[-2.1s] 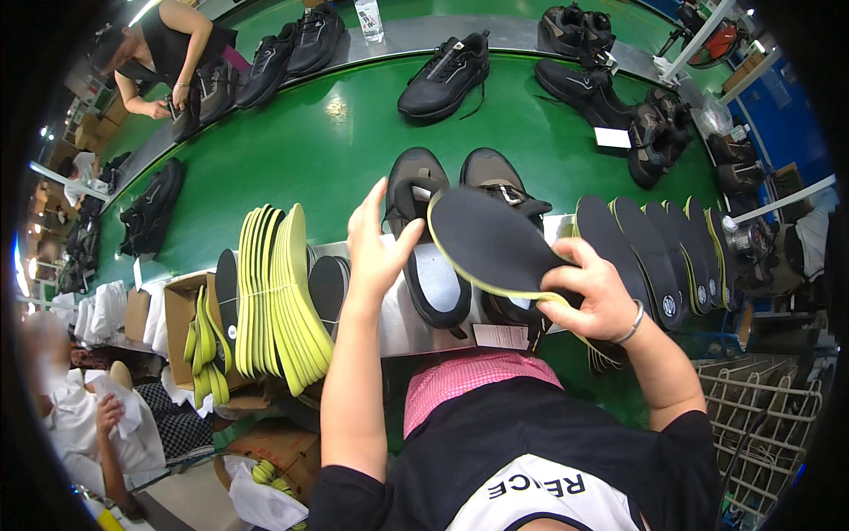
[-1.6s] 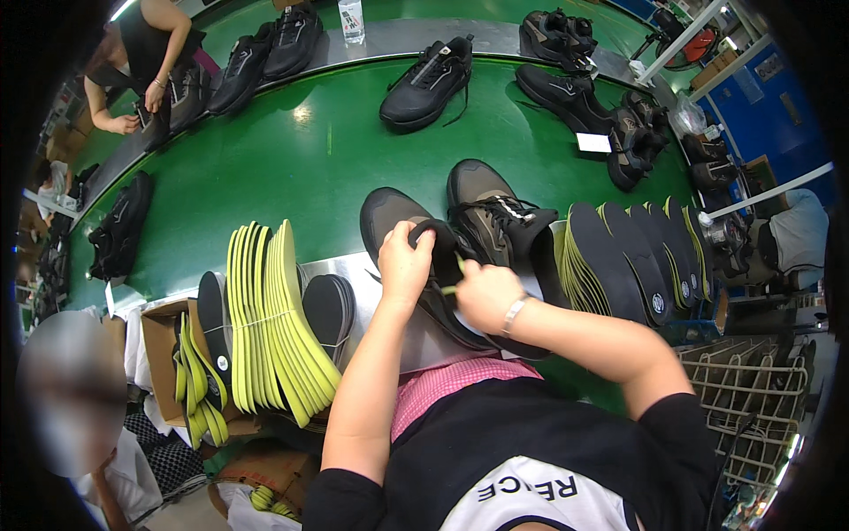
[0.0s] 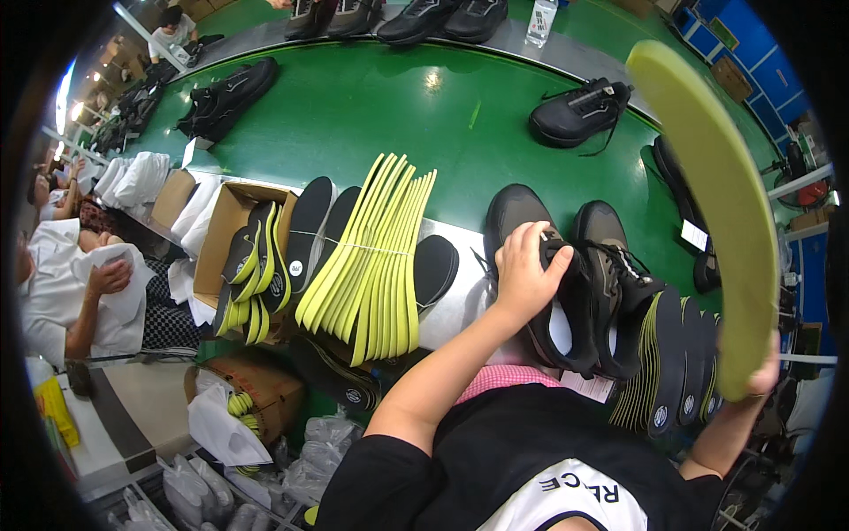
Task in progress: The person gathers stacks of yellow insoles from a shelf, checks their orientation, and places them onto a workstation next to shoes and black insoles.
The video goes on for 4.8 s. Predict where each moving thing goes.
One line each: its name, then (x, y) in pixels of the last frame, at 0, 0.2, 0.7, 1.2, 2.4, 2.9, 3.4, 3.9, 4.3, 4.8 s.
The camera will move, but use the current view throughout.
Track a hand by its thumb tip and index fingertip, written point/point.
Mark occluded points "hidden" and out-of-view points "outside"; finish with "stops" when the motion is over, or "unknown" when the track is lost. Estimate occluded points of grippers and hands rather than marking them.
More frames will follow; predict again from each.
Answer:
single black and yellow insole: (723, 212) (501, 226) (462, 235) (476, 239) (462, 210) hidden hidden hidden hidden hidden
tied bundle of yellow insoles: (371, 259) (371, 259) (371, 259) (371, 259) (395, 265) (390, 297) (406, 414) (421, 494) (405, 530) outside
left hand: (564, 251)/(543, 222) (517, 259)/(507, 216) (460, 291)/(464, 254) (410, 266)/(363, 203) unknown
right hand: (739, 375)/(730, 364) (527, 335)/(553, 306) (494, 271)/(499, 220) (496, 271)/(505, 224) (478, 248)/(471, 214) (450, 331)/(446, 313) (659, 323)/(673, 320) (454, 493)/(429, 490) outside outside

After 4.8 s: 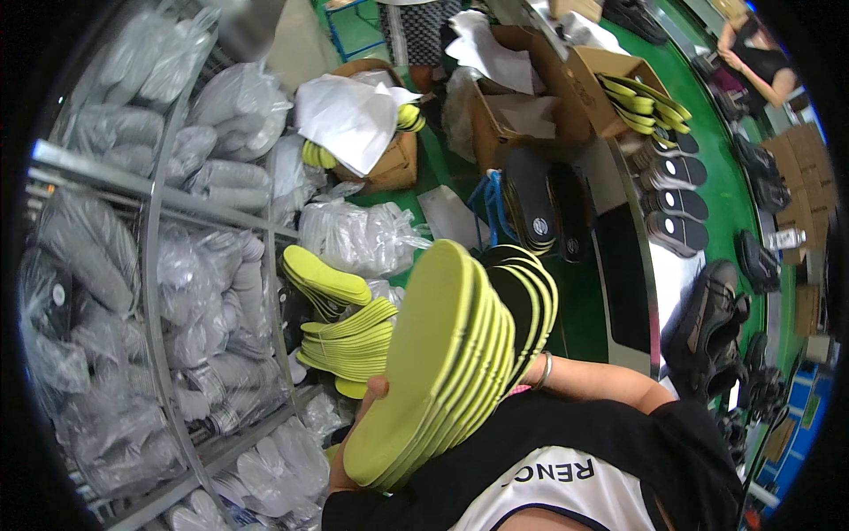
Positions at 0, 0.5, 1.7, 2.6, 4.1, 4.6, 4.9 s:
tied bundle of yellow insoles: (444, 358) (433, 389) (408, 374) (342, 383) (359, 351) stops
white paper sheets: (348, 119) (348, 119) (348, 119) (348, 119) (348, 119) (328, 78) (308, 76)
large tied bundle of yellow insoles: (318, 153) (318, 153) (318, 153) (318, 153) (318, 153) (318, 153) (348, 147)
right hand: (464, 341)/(450, 347) (555, 285)/(529, 296) (389, 411)/(398, 391) (369, 375)/(366, 370) (402, 161)/(422, 174) (372, 84)/(372, 82) (365, 105)/(370, 111)

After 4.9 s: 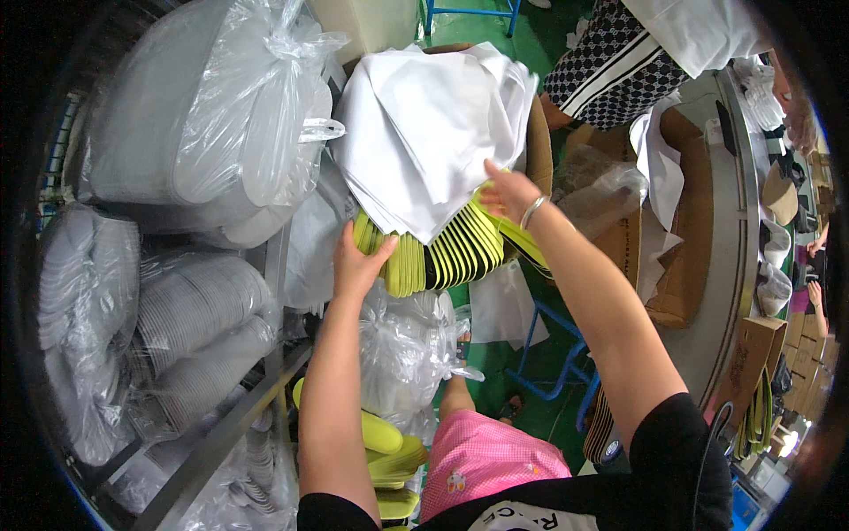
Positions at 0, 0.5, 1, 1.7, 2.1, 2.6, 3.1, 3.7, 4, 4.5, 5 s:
white paper sheets: (435, 133) (435, 133) (435, 133) (464, 123) stops
large tied bundle of yellow insoles: (431, 250) (433, 313) (464, 248) (452, 274) (443, 264) (435, 272) (439, 277) (435, 281) (432, 272) (452, 273) (455, 281)
small tied bundle of yellow insoles: (520, 239) (520, 239) (520, 239) (520, 239) (520, 239) (520, 239) (520, 239) (520, 239) (520, 239) (527, 225) (561, 289)
left hand: (387, 236)/(350, 223) (387, 303)/(370, 286) (402, 184)/(390, 189) (404, 161)/(382, 160) (413, 159)/(392, 159) (496, 281)/(448, 232) (479, 255)/(444, 224) (475, 261)/(442, 228) (468, 254)/(435, 225) (483, 254)/(449, 224) (490, 269)/(474, 228)
right hand: (483, 167)/(481, 172) (463, 297)/(474, 264) (510, 217)/(493, 224) (484, 293)/(488, 269) (489, 292)/(491, 269) (490, 321)/(499, 287) (542, 356)/(516, 336) (501, 348)/(499, 318) (475, 280)/(480, 265) (547, 226)/(554, 220) (574, 366)/(587, 325)

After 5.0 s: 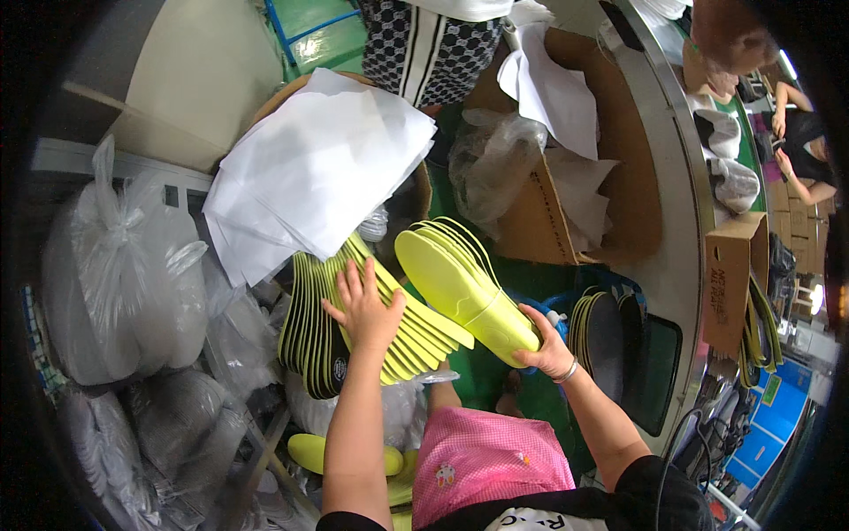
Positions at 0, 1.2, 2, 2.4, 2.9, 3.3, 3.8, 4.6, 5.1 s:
large tied bundle of yellow insoles: (365, 319) (355, 308) (690, 402) hidden hidden hidden hidden hidden hidden
small tied bundle of yellow insoles: (467, 289) (454, 226) (649, 452) hidden hidden hidden hidden hidden hidden
black shoe: hidden hidden (767, 306) (767, 306) (767, 306) (765, 309) (765, 364) (756, 374) (756, 374)
left hand: (395, 293)/(365, 261) (375, 292)/(349, 269) (664, 448)/(668, 419) unknown
right hand: (515, 356)/(521, 307) (407, 269)/(429, 216) (586, 473)/(591, 450) (694, 513)/(700, 500) (729, 468)/(732, 461) (725, 419)/(728, 413) (738, 420)/(740, 422) (743, 405)/(747, 403) (677, 514)/(676, 513)

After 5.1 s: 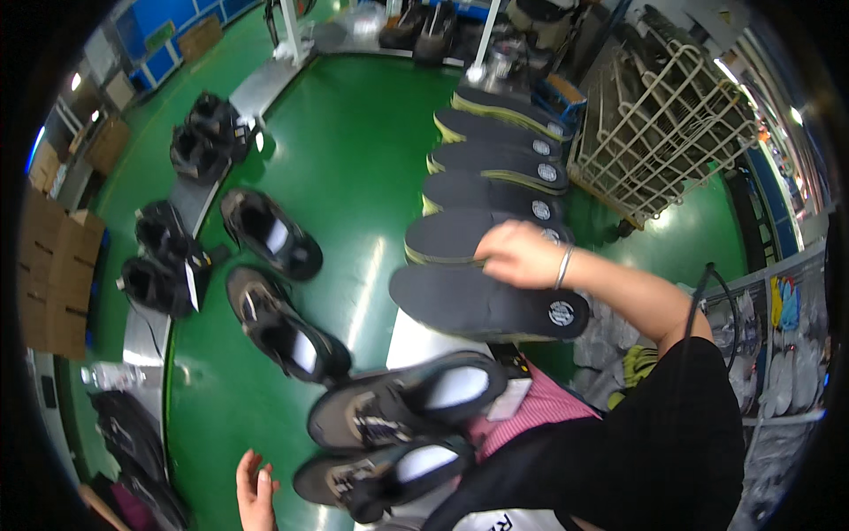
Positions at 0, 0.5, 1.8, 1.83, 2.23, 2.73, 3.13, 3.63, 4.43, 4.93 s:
stack of black and yellow insoles: (488, 303) (488, 303) (485, 313) (485, 313) (487, 321) (492, 331) (489, 338) (485, 316) (481, 309) (473, 298)
small stack of black and yellow insoles: (464, 236) (464, 236) (500, 217) (500, 217) (486, 236) (495, 240) stops
left hand: (262, 470)/(248, 450) (425, 477)/(397, 470) (494, 327)/(463, 341) (491, 330)/(463, 341) (491, 359)/(475, 353) (479, 366)/(483, 348) (478, 376)/(482, 358) (494, 322)/(474, 324) (504, 321)/(466, 330) (505, 303)/(462, 318)
right hand: (489, 270)/(481, 259) (539, 320)/(517, 283) (559, 222)/(532, 200) (560, 223)/(534, 198) (538, 258)/(520, 226) (548, 348)/(518, 321) (546, 357)/(516, 330) (558, 297)/(543, 304) (522, 170)/(512, 157) (525, 183)/(516, 157)

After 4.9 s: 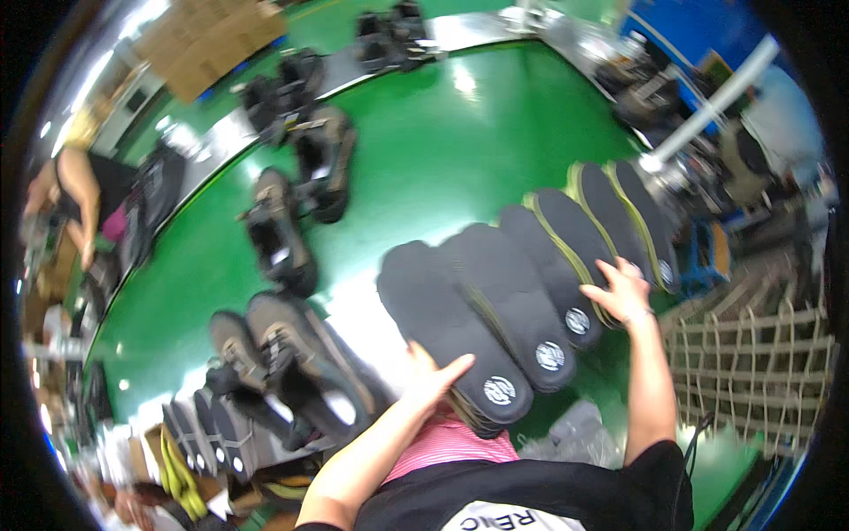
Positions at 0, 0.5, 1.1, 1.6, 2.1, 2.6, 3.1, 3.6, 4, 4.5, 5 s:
pair of brown and black shoes: (300, 199) (300, 199) (305, 144) (582, 229) (608, 267) hidden hidden hidden hidden hidden hidden
tied bundle of yellow insoles: hidden hidden hidden hidden hidden outside outside outside outside (577, 524) outside
left hand: (466, 361)/(431, 337) (324, 404)/(286, 380) (316, 410)/(276, 389) (318, 399)/(269, 373) (327, 420)/(292, 405) (419, 529)/(410, 527) (519, 511)/(525, 506) (563, 505)/(566, 493) outside/(571, 522) outside/(575, 521) outside
right hand: (588, 289)/(606, 260) (295, 231)/(303, 196) (322, 143)/(327, 140) (611, 254)/(606, 238) (655, 231)/(651, 205) outside/(280, 518) outside outside outside (552, 527)/(546, 527) outside

